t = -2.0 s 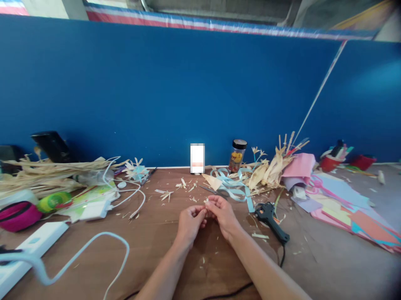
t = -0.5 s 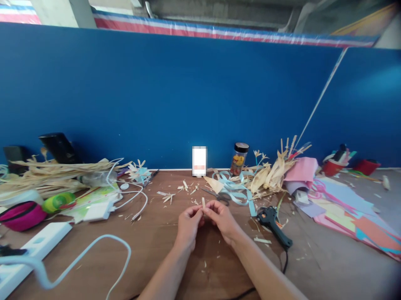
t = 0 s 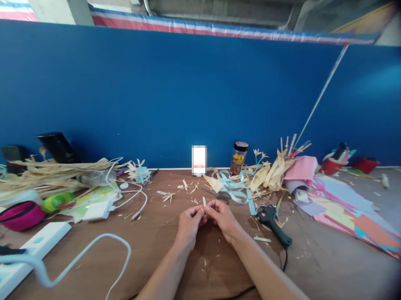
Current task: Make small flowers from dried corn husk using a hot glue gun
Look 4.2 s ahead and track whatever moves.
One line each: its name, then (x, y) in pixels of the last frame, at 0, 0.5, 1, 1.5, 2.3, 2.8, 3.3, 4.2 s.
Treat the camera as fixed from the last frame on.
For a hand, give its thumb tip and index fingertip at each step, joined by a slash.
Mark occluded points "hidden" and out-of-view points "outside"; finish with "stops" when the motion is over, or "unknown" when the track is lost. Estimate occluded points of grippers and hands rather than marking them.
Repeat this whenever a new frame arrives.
wide triangular corn husk piece: (214, 183) (214, 183) (214, 183) (214, 183) (217, 178) (222, 200) (217, 240) (210, 277)
small corn husk strip: (204, 203) (204, 202) (200, 205) (203, 214) (203, 217) stops
small corn husk strip: (204, 204) (205, 204) (200, 205) (204, 213) (203, 218) stops
left hand: (207, 208)/(207, 207) (206, 207)/(208, 207) (204, 205)/(207, 210) (199, 214)/(199, 221) (195, 214)/(198, 214) (212, 207)/(215, 209) (205, 239)/(208, 232) (199, 257)/(202, 248)
right hand: (207, 207)/(207, 209) (206, 206)/(207, 209) (207, 209)/(209, 218) (209, 211)/(207, 216) (218, 185)/(219, 182) (217, 211)/(214, 210) (219, 231)/(217, 231) (214, 260)/(213, 277)

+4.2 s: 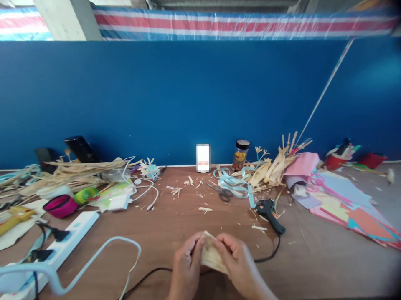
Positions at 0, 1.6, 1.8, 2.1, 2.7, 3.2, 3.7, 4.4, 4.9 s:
wide triangular corn husk piece: (212, 254) (211, 249) (182, 246) (187, 246) (183, 244) (183, 245) (182, 247) (180, 250) (179, 251)
small corn husk strip: (206, 211) (206, 211) (206, 211) (206, 211) (207, 204) (207, 205) (213, 202) (212, 200) (210, 202)
left hand: (203, 239)/(206, 232) (210, 245)/(213, 247) (189, 243)/(192, 243) (189, 240)/(191, 238) (185, 238)/(187, 235) (185, 240)/(188, 238) (183, 242)/(184, 239) (181, 245)/(184, 242) (180, 246)/(183, 243)
right hand: (215, 241)/(214, 254) (213, 239)/(214, 247) (240, 221)/(240, 229) (212, 211)/(210, 208) (215, 205)/(214, 207) (213, 204)/(211, 204) (217, 204)/(217, 200) (214, 202)/(215, 200) (211, 205)/(210, 205)

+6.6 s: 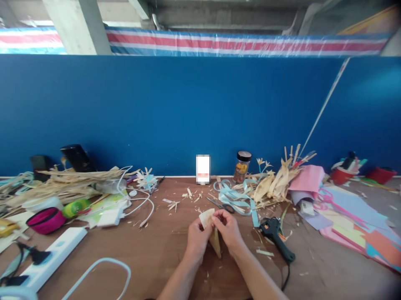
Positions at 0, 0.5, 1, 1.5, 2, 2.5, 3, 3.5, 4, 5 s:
right hand: (213, 217)/(214, 217) (217, 214)/(215, 215) (219, 212)/(218, 214) (216, 215)/(218, 212) stops

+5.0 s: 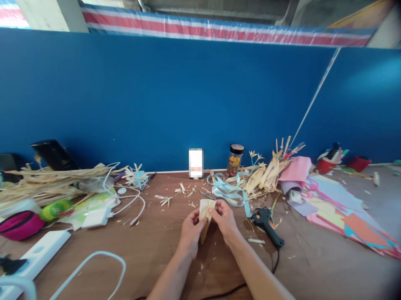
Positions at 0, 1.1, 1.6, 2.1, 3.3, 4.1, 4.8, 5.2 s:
wide triangular corn husk piece: (206, 216) (206, 216) (205, 216) (206, 216) (206, 216) (189, 206) (193, 206) (194, 206)
left hand: (209, 217)/(206, 208) (209, 218)/(206, 210) (209, 219)/(206, 210) (209, 219)/(206, 209) (208, 220)/(205, 209) (191, 210)/(186, 203) (194, 210)/(189, 203) (194, 210)/(190, 202)
right hand: (210, 208)/(212, 204) (214, 207)/(212, 203) (212, 207)/(211, 201) (213, 207)/(213, 203) (213, 206)/(213, 204) (215, 209)/(211, 211) (229, 192)/(230, 188) (229, 196)/(229, 192)

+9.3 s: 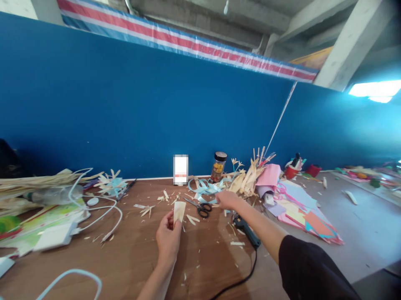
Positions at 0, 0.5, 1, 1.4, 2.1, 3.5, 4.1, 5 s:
left hand: (180, 219)/(175, 210) (180, 219)/(175, 210) (180, 219)/(174, 210) (179, 218)/(174, 210) (177, 219)/(172, 210) (180, 219)/(173, 211) (184, 220)/(180, 213) (188, 221)/(187, 213)

